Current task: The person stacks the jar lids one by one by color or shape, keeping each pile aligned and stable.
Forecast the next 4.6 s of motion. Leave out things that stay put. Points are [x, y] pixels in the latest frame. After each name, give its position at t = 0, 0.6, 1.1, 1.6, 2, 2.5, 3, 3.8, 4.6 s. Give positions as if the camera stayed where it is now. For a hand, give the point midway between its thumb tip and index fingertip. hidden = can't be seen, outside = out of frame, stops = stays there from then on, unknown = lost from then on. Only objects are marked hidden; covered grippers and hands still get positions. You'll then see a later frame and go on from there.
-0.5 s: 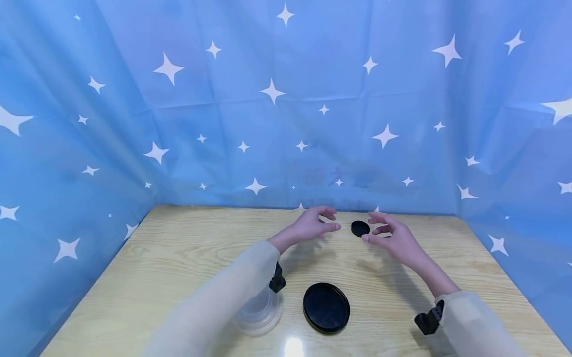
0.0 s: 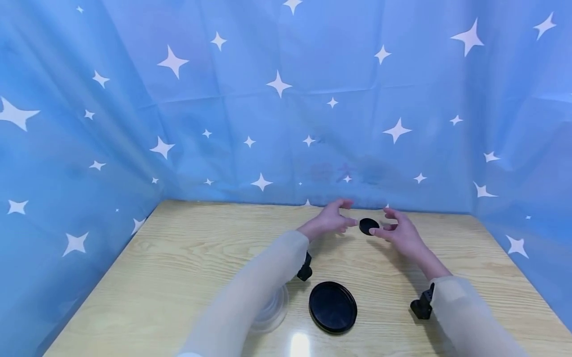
small black jar lid: [368, 226] [368, 226] [367, 228] [366, 232] [364, 239] [359, 245] [354, 259] [341, 289] [335, 300]
left hand: [363, 212] [361, 218] [366, 222] [368, 232] [366, 239] [360, 245] [354, 260] [343, 291] [335, 302]
right hand: [384, 218] [385, 225] [381, 228] [379, 236] [376, 243] [372, 248] [366, 262] [356, 292] [347, 302]

